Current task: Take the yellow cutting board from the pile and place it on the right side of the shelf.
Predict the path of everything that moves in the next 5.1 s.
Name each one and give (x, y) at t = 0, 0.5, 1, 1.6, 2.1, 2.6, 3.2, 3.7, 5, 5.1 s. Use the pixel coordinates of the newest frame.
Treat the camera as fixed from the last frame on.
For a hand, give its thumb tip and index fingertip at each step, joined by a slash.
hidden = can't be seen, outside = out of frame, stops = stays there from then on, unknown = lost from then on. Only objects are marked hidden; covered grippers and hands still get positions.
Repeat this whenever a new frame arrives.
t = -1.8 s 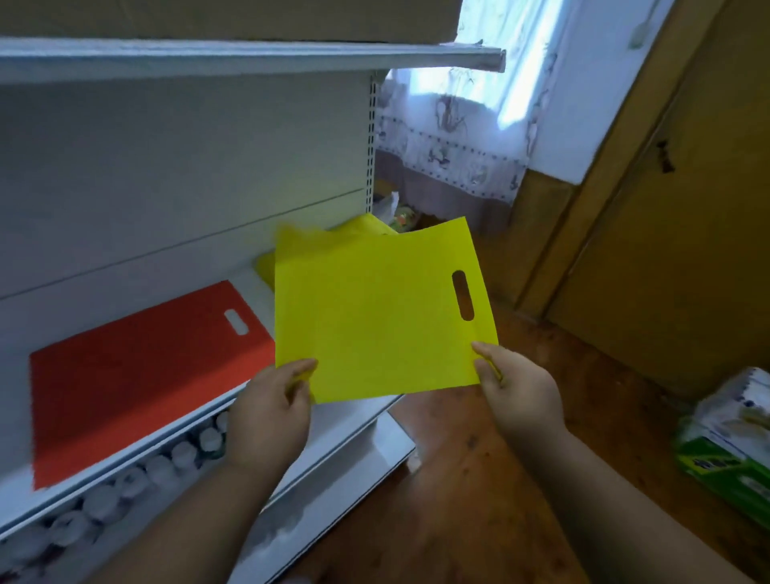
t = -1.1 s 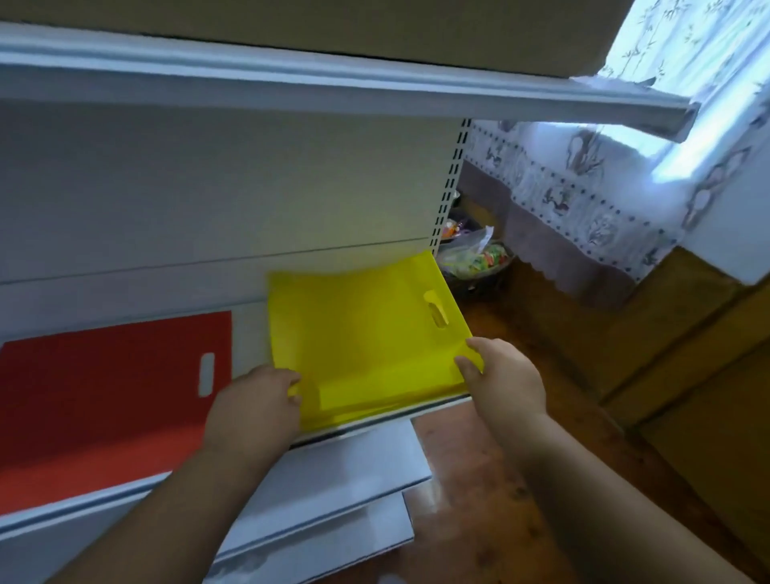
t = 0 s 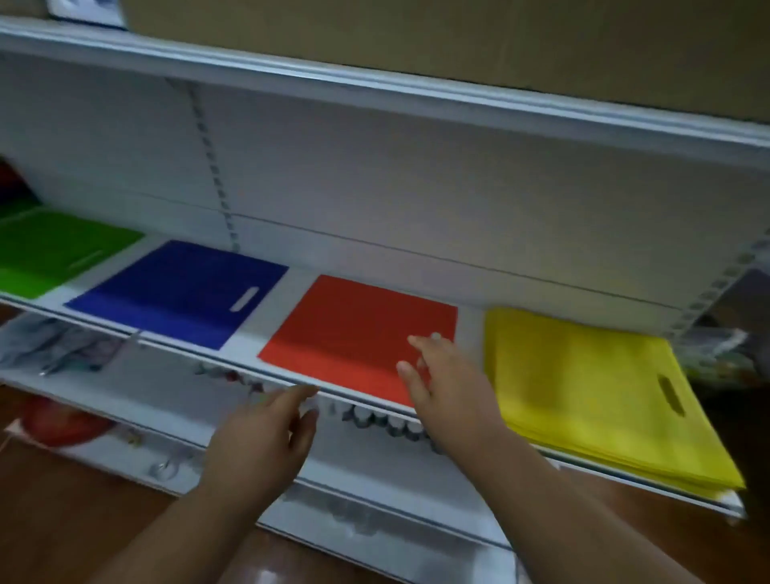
flat yellow bag with handle slot: hidden outside outside outside outside outside outside (149, 395) (545, 382) (553, 374)
left hand: (313, 411)/(313, 391) outside outside outside outside outside outside outside (446, 373)/(452, 368) (458, 370)/(466, 364)
right hand: (403, 358)/(410, 337) (50, 318)/(62, 287) outside outside outside outside outside outside (670, 501)/(684, 480) (688, 482)/(701, 465)

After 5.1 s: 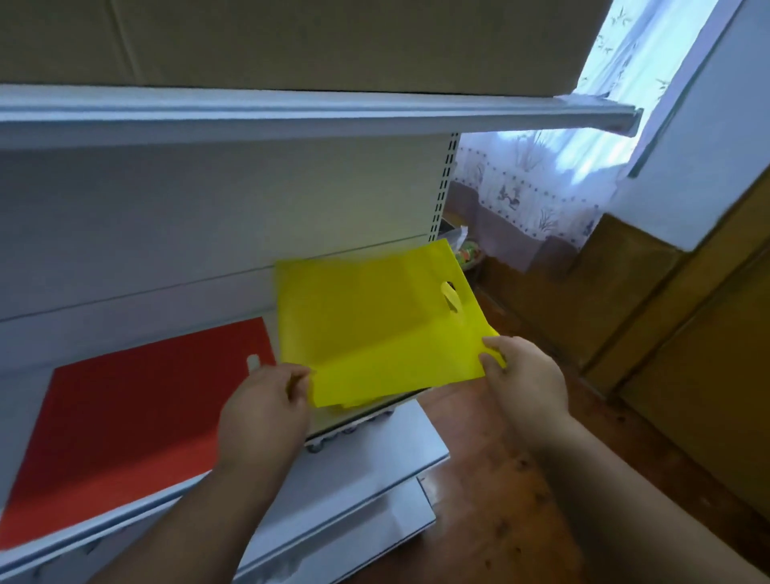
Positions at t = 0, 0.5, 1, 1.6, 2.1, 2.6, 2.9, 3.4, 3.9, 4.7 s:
flat yellow bag with handle slot: (379, 325) (381, 331) (364, 310) stops
left hand: (300, 378)/(305, 367) (344, 389)/(347, 389) (344, 386)/(337, 378) outside unknown
right hand: (485, 355)/(486, 338) (481, 323)/(478, 326) (418, 323)/(412, 310) outside unknown

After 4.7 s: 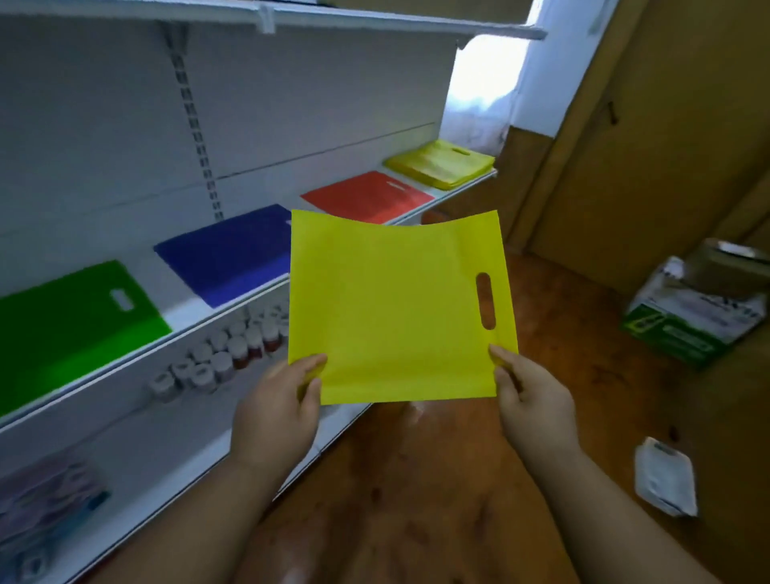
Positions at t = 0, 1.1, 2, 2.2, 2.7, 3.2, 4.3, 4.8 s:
flat yellow bag with handle slot: (399, 311) (509, 192) (449, 160) stops
left hand: (318, 378)/(323, 356) (480, 208)/(481, 199) (450, 166)/(441, 164) (452, 171)/(443, 172) (455, 179)/(449, 178) (436, 218)/(422, 210) (55, 529)/outside outside
right hand: (499, 372)/(491, 348) (567, 218)/(563, 208) (495, 148)/(493, 145) (492, 153)/(489, 153) (480, 151)/(475, 152) (435, 166)/(418, 157) outside outside

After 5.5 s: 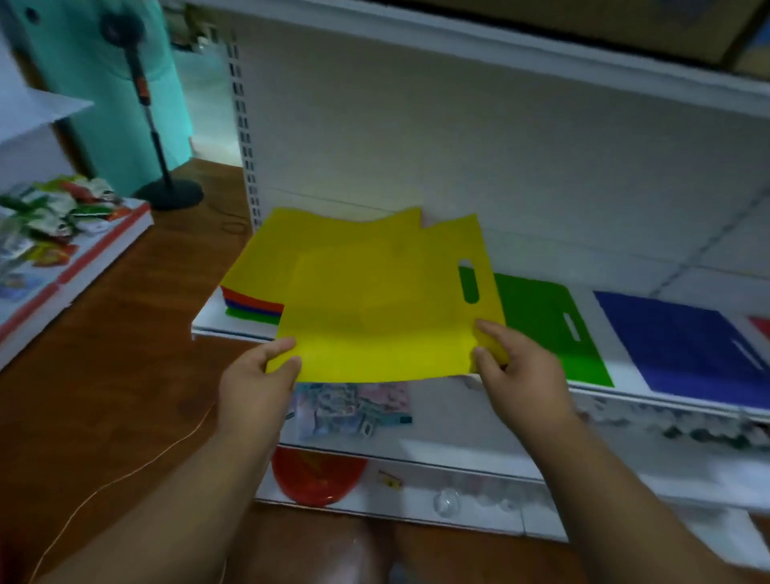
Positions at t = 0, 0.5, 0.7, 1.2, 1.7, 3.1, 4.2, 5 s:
flat yellow bag with handle slot: (387, 303) (613, 377) outside outside outside outside outside outside
left hand: (295, 355)/(294, 337) (510, 421)/(517, 402) (707, 515)/(702, 496) outside outside outside outside outside/(640, 564)
right hand: (477, 351)/(478, 322) (767, 537)/outside outside outside outside outside outside (691, 438)/(650, 401)

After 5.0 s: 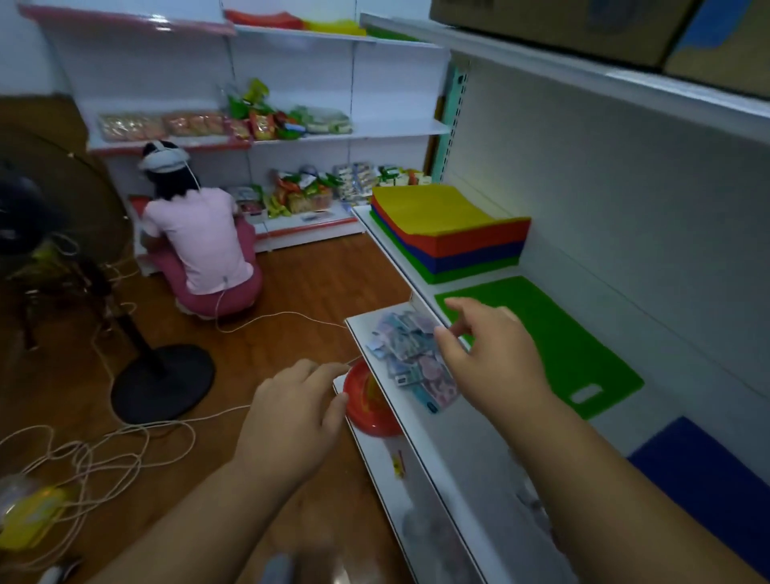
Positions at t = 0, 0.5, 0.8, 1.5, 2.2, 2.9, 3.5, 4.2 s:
flat yellow bag with handle slot: (436, 208) (436, 208) (436, 208) (423, 250) outside hidden hidden hidden
left hand: (350, 393)/(351, 361) (338, 267)/(345, 250) (357, 242)/(365, 217) (355, 227)/(364, 229) (455, 456)/(484, 472) unknown
right hand: (439, 326)/(445, 298) (407, 241)/(427, 219) (412, 231)/(440, 203) (405, 267)/(426, 259) outside unknown

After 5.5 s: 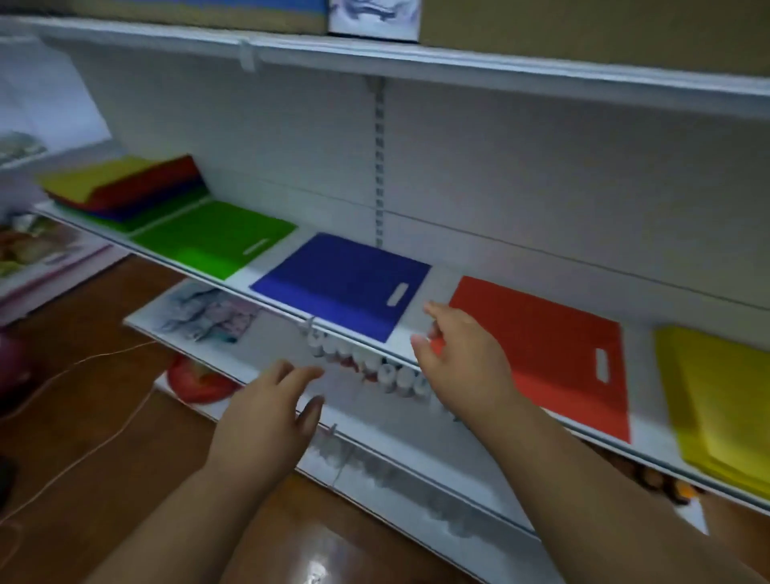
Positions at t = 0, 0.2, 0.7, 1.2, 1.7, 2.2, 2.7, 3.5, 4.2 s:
flat yellow bag with handle slot: (96, 177) (96, 177) (96, 177) (96, 177) (96, 177) (117, 208) (112, 224) (344, 482) outside
left hand: (322, 398)/(323, 368) (229, 373)/(228, 346) (59, 299)/(54, 283) outside (15, 221)/(15, 203) (3, 209)/(10, 205) outside (203, 430)/(234, 410) outside/(643, 573)
right hand: (413, 334)/(421, 299) (304, 309)/(308, 274) (117, 233)/(117, 202) (16, 197)/(30, 172) (56, 193)/(82, 183) (44, 199)/(61, 185) outside/(25, 242) outside outside

